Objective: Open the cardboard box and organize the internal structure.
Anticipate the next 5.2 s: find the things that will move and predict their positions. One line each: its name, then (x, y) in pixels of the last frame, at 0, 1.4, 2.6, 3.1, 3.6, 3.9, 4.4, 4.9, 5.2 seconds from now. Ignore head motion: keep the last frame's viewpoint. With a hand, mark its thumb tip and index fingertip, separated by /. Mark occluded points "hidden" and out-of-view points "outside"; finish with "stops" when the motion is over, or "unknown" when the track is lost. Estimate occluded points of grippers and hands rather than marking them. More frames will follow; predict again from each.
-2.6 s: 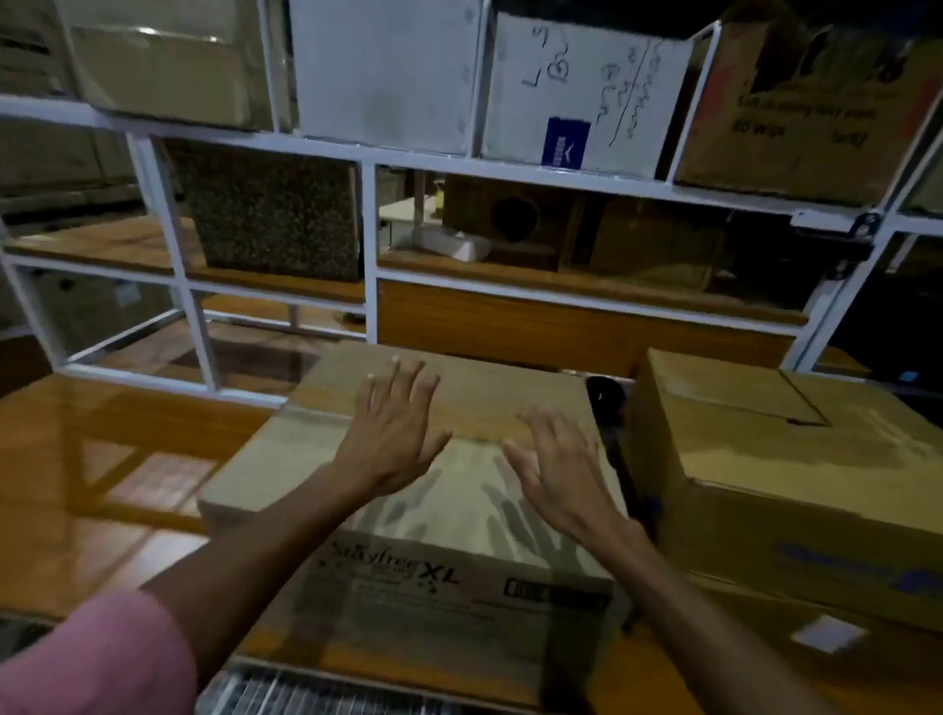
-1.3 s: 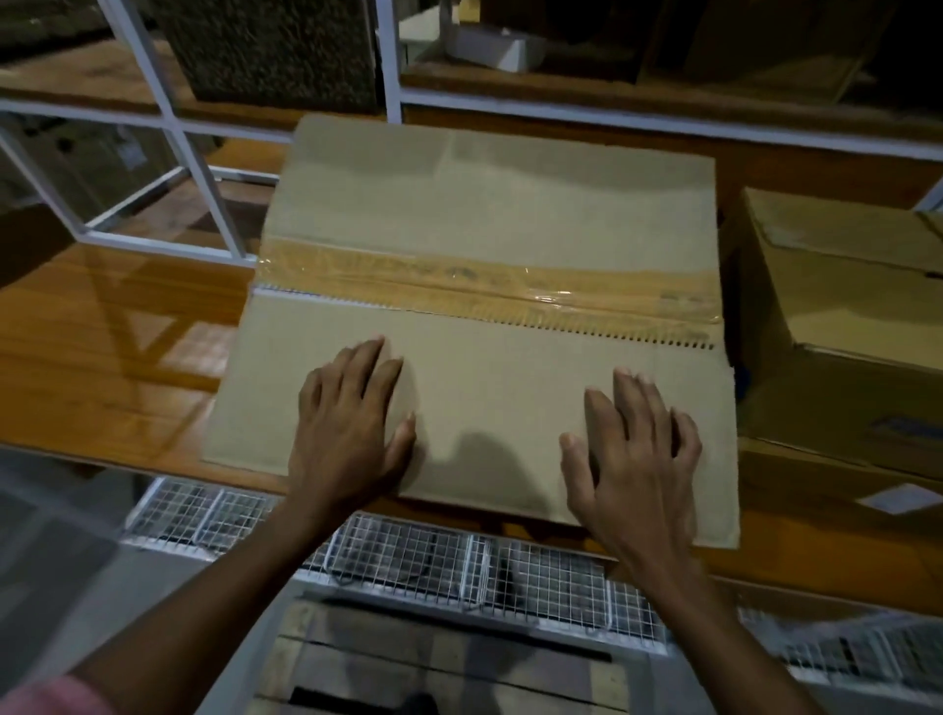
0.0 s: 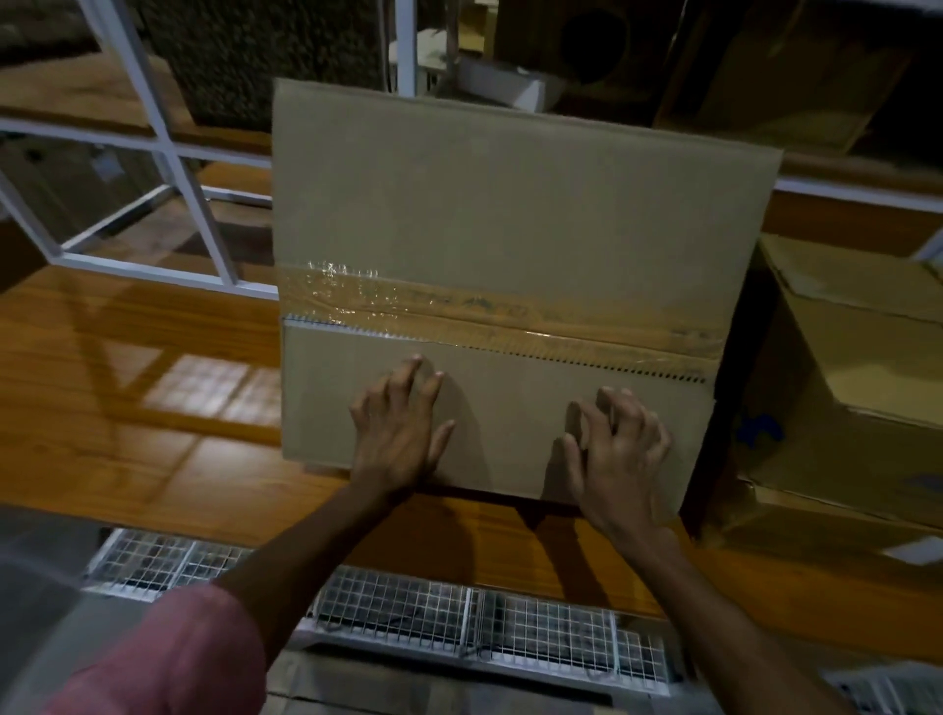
large brown Stayfree cardboard box: (508, 302) (482, 392) (477, 438) (447, 429) (462, 420) (453, 404) (458, 400) (450, 424) (441, 434)
left hand: (451, 423)/(431, 371) (483, 287)/(465, 240) (392, 555)/(376, 457) (376, 481)/(364, 441) (278, 394)/(268, 381) (319, 373)/(316, 356) (319, 358)/(297, 313) (388, 262)/(366, 301) (422, 487)/(403, 465)
right hand: (570, 435)/(585, 404) (671, 292)/(678, 274) (641, 600)/(674, 507) (528, 528)/(541, 493) (440, 437)/(452, 417) (414, 401)/(427, 377) (444, 276)/(469, 282) (483, 311)/(486, 338) (477, 495)/(486, 468)

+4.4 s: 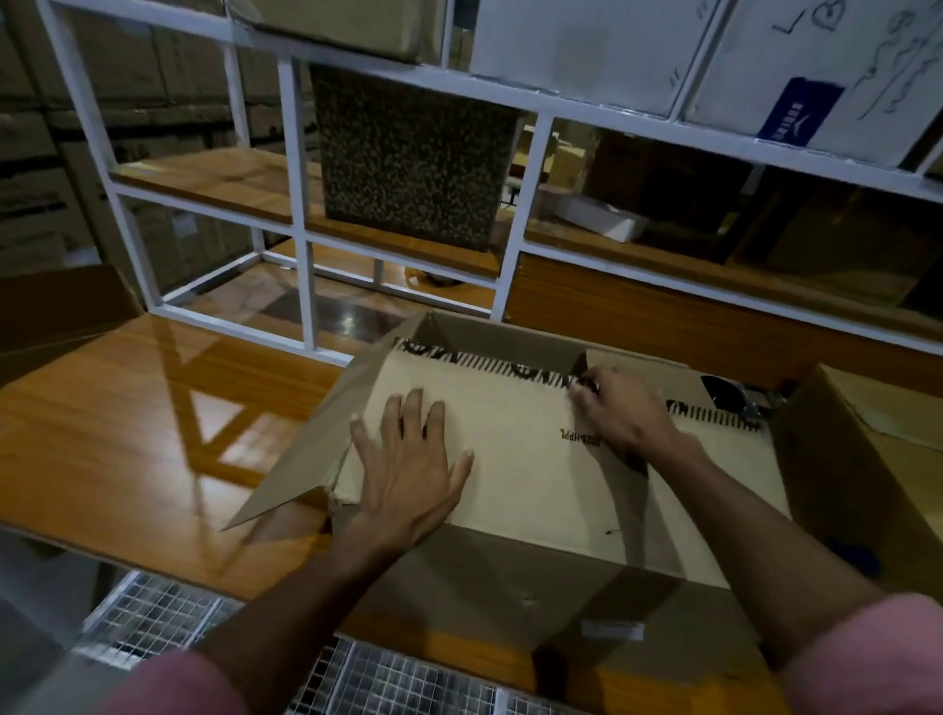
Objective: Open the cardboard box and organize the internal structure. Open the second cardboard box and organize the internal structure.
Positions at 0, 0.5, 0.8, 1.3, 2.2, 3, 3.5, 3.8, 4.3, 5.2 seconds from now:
large brown Stayfree cardboard box: (553, 494) (608, 552) (569, 554) (565, 505) (480, 498) (536, 548) (550, 604) (405, 441) stops
yellow-brown Flipkart cardboard box: (877, 479) (877, 479) (877, 479) (877, 479) (877, 479) (877, 479) (877, 479) (877, 479) (877, 479) (857, 541)
left hand: (470, 447)/(438, 400) (610, 388)/(570, 413) (566, 587)/(534, 560) (531, 568)/(525, 533) (452, 542)/(434, 527) (500, 600)/(479, 589) (619, 637)/(566, 583) (869, 681)/(800, 584) outside outside/(899, 405)
right hand: (573, 382)/(585, 387) (679, 436)/(669, 457) (631, 603)/(625, 574) (530, 510)/(534, 533) (638, 550)/(654, 559) (707, 669)/(742, 668) (752, 700)/(769, 614) (912, 705)/(922, 612) outside outside

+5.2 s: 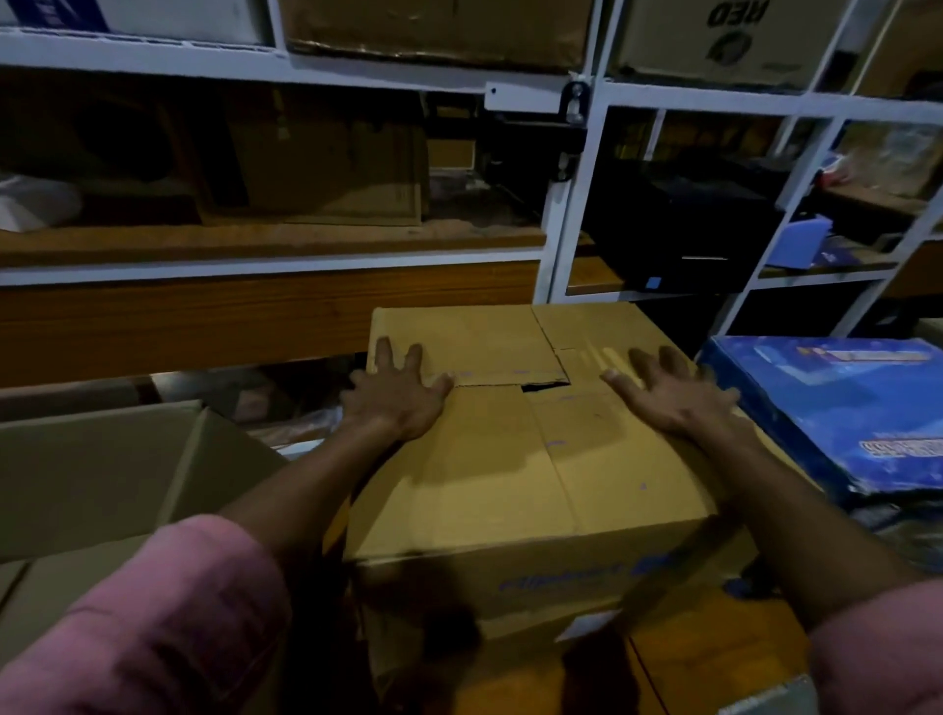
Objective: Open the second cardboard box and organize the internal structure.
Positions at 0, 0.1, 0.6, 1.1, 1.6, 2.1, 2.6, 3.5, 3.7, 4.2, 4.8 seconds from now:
yellow-brown Flipkart cardboard box: (545, 450) (534, 450) (534, 449) (528, 369) (518, 362) (532, 317) (544, 400) (552, 417) (544, 427) stops
left hand: (453, 373)/(416, 343) (453, 370)/(415, 340) (449, 374)/(402, 336) (388, 421)/(326, 342) (352, 366)/(281, 189) (310, 391)/(271, 286) (361, 579)/(326, 547) (456, 614)/(448, 544) (428, 534)/(409, 458) (352, 513)/(337, 484) (373, 448)/(310, 389)
right hand: (611, 376)/(637, 348) (610, 368)/(634, 342) (639, 369)/(662, 344) (634, 426)/(692, 384) (654, 361)/(748, 217) (706, 391)/(806, 299) (621, 555)/(673, 533) (454, 537)/(448, 438) (448, 519)/(435, 461) (426, 466)/(436, 431) (450, 337)/(463, 349)

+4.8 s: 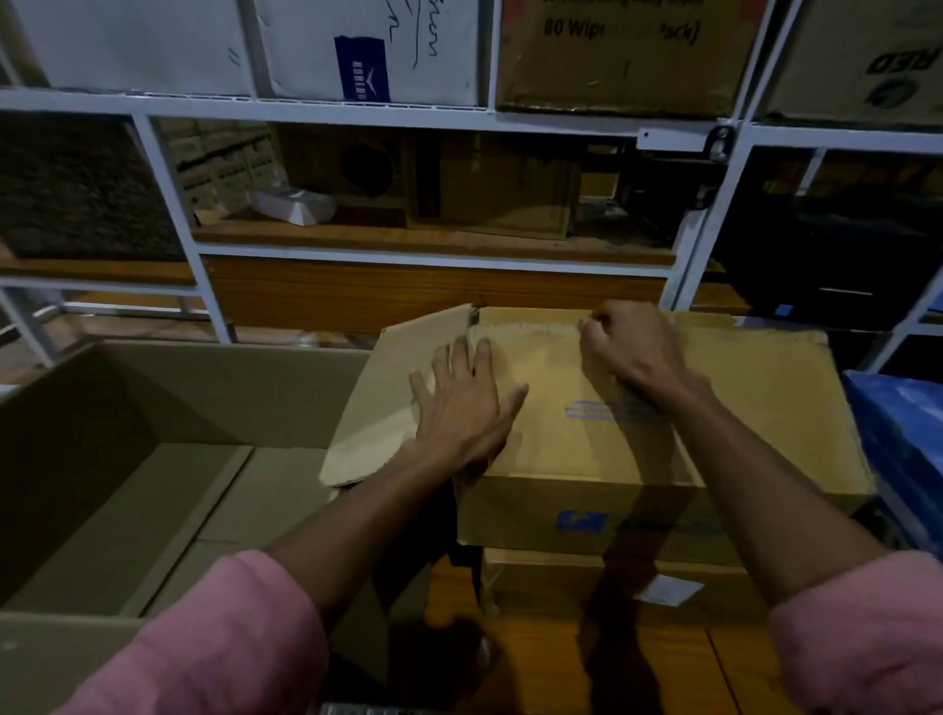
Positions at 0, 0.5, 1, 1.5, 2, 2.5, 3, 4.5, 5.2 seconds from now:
yellow-brown Flipkart cardboard box: (648, 435) (647, 461) (628, 491) (628, 474) (623, 477) (625, 472) (629, 476) (592, 457) (592, 454)
left hand: (522, 381)/(482, 338) (570, 332)/(534, 377) (562, 502)/(553, 492) (558, 480)/(534, 481) (626, 477)/(600, 489) (626, 479)/(600, 481) (628, 507)/(603, 498) (572, 373)/(564, 330) (551, 376)/(544, 331)
right hand: (586, 315)/(593, 329) (668, 370)/(655, 375) (596, 510)/(605, 468) (583, 471)/(600, 500) (697, 426)/(739, 384) (738, 435)/(751, 455) (660, 526)/(648, 504) (584, 365)/(599, 306) (588, 370)/(594, 322)

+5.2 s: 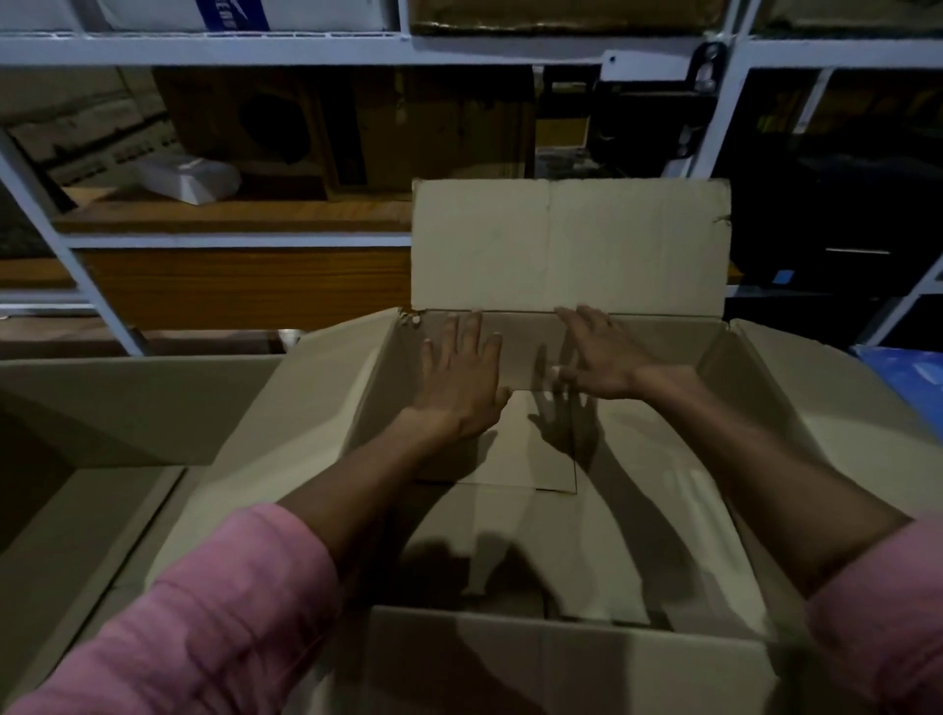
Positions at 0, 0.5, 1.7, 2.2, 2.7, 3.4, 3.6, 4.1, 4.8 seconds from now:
yellow-brown Flipkart cardboard box: (560, 472) (555, 543) (586, 526) (607, 595) outside outside outside outside outside
left hand: (507, 382)/(497, 325) (495, 532)/(480, 497) (450, 639)/(392, 580) outside/(250, 688) outside outside outside outside outside
right hand: (553, 369)/(559, 308) (611, 527)/(604, 500) (768, 664)/(849, 624) outside outside outside outside outside outside/(32, 659)

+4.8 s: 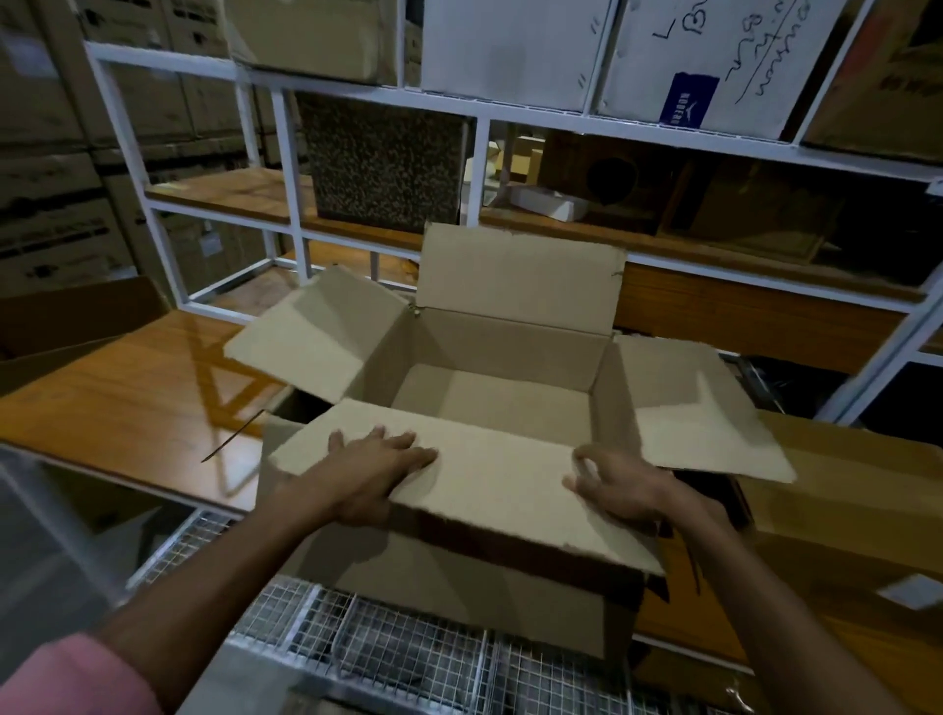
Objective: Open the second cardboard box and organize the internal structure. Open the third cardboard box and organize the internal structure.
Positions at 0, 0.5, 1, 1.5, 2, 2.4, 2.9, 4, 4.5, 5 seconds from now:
yellow-brown Flipkart cardboard box: (494, 405) (474, 391) (471, 385) (453, 403) stops
small orange-brown iced tea carton: (847, 516) (847, 516) (847, 516) (847, 516) (847, 516) (830, 493) (825, 505) (913, 508) (899, 500) (890, 504)
left hand: (411, 509)/(432, 451) (416, 435)/(414, 428) (543, 467)/(550, 423) (812, 489)/(813, 438) (839, 489)/(796, 465) (756, 456)/(731, 441) (771, 454)/(719, 417) (873, 430)/(821, 410) (868, 415)/(816, 383) (850, 399)/(797, 369)
right hand: (565, 474)/(576, 456) (592, 476)/(601, 500) (617, 461)/(606, 483) (851, 453)/(825, 431) (934, 487)/(925, 477) (926, 471)/(934, 488) (929, 491)/outside outside outside outside

